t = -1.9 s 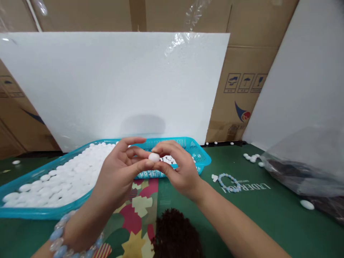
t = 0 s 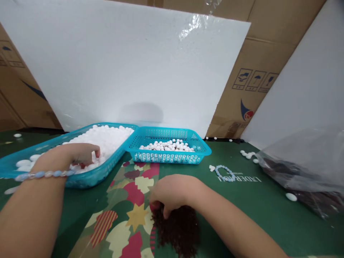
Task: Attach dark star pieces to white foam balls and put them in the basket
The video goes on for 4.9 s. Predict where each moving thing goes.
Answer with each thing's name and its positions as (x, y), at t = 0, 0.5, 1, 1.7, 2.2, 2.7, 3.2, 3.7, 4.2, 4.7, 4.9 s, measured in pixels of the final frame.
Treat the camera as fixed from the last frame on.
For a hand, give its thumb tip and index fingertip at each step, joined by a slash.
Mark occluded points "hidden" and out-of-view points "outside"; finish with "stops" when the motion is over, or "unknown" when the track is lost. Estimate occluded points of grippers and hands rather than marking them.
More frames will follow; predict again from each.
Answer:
white foam ball: hidden (107, 129) (122, 128) (148, 132) (155, 131) (161, 130) (177, 154) (178, 145) (178, 133) (176, 132) (180, 131)
dark brown star piece: hidden hidden hidden hidden hidden (173, 163) (183, 151) (192, 140) (185, 136) (185, 132) (188, 131)
right hand: (165, 218)/(156, 210) (168, 199)/(159, 207) (173, 184)/(162, 195) (172, 181)/(165, 182) (177, 163)/(166, 170) (176, 160)/(171, 165) (190, 156)/(182, 163) (196, 139)/(199, 144) (185, 139)/(186, 138) (188, 132)/(187, 120) (191, 131)/(193, 120)

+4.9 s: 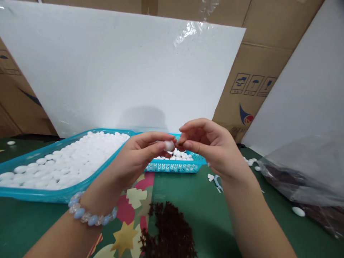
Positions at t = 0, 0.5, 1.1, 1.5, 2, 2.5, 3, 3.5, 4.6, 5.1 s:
white foam ball: (169, 145) (166, 187) (163, 194) (163, 196) (162, 199) (161, 203) (160, 203) (158, 206) (158, 196) (150, 192)
dark brown star piece: (177, 145) (172, 186) (170, 196) (170, 197) (168, 200) (167, 204) (166, 204) (164, 207) (161, 196) hidden
left hand: (169, 144)/(174, 140) (168, 188)/(171, 184) (168, 199)/(165, 189) (168, 201)/(166, 191) (168, 202)/(165, 195) (167, 210)/(161, 196) (166, 212)/(157, 201) (164, 213)/(156, 212) (164, 203)/(157, 192) (149, 188)/(150, 194)
right hand: (181, 146)/(182, 134) (174, 187)/(174, 178) (171, 191)/(173, 193) (171, 192)/(175, 194) (169, 195)/(175, 193) (168, 198)/(177, 195) (168, 197)/(177, 199) (164, 199)/(173, 203) (161, 189)/(164, 195) (155, 209)/(153, 193)

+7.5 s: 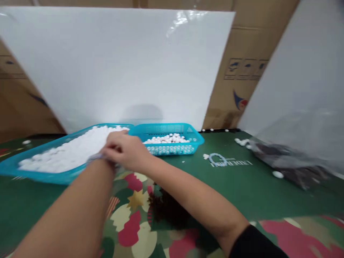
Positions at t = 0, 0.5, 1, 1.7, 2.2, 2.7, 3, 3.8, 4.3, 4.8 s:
blue bead bracelet: (217, 159) (217, 159) (216, 151) (171, 127) (203, 126) (241, 170) (226, 184) (225, 189) (213, 174) (220, 168)
dark brown star piece: hidden hidden hidden hidden hidden hidden hidden hidden (165, 157) (171, 150)

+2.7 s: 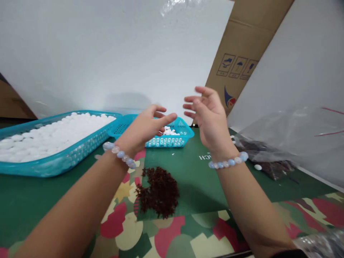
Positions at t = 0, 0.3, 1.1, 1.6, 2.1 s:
blue bead bracelet: (228, 162) (211, 176) (211, 180) (201, 166) (208, 161)
dark brown star piece: hidden hidden hidden (154, 149) (161, 142)
left hand: (178, 120)/(171, 116) (155, 171)/(152, 167) (149, 168)/(153, 165) (157, 149)/(153, 145) (163, 139)/(163, 136)
right hand: (188, 107)/(181, 96) (164, 184)/(158, 179) (156, 181)/(159, 181) (154, 157)/(156, 152) (162, 147)/(161, 143)

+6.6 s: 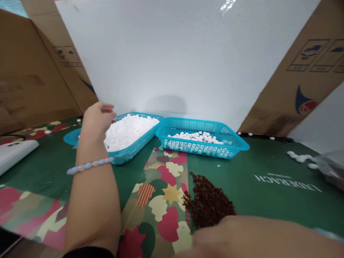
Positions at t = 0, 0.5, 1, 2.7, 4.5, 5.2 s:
blue bead bracelet: hidden (218, 227) (235, 205) (235, 152) (291, 180) (313, 190)
left hand: (118, 116)/(118, 109) (142, 106)/(142, 98) (175, 123)/(180, 115) (230, 158)/(227, 158) (288, 185)/(273, 173) (283, 193)/(278, 197)
right hand: (196, 257)/(176, 231) (140, 204)/(112, 174) (179, 154)/(160, 128) (200, 126)/(198, 128) unknown

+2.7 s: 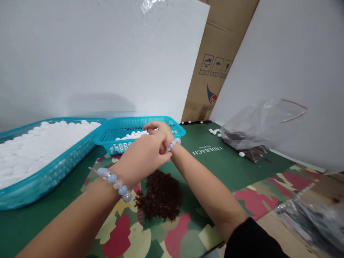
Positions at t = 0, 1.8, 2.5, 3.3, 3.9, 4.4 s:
blue bead bracelet: (173, 145) (201, 155) (212, 157) (193, 154) (198, 149) (205, 147)
white foam ball: hidden hidden hidden hidden (122, 123) (146, 141)
left hand: (167, 151)/(165, 152) (199, 160)/(193, 154) (198, 166)/(197, 170) (177, 156)/(177, 157) (131, 127)/(122, 103) (147, 146)/(149, 134)

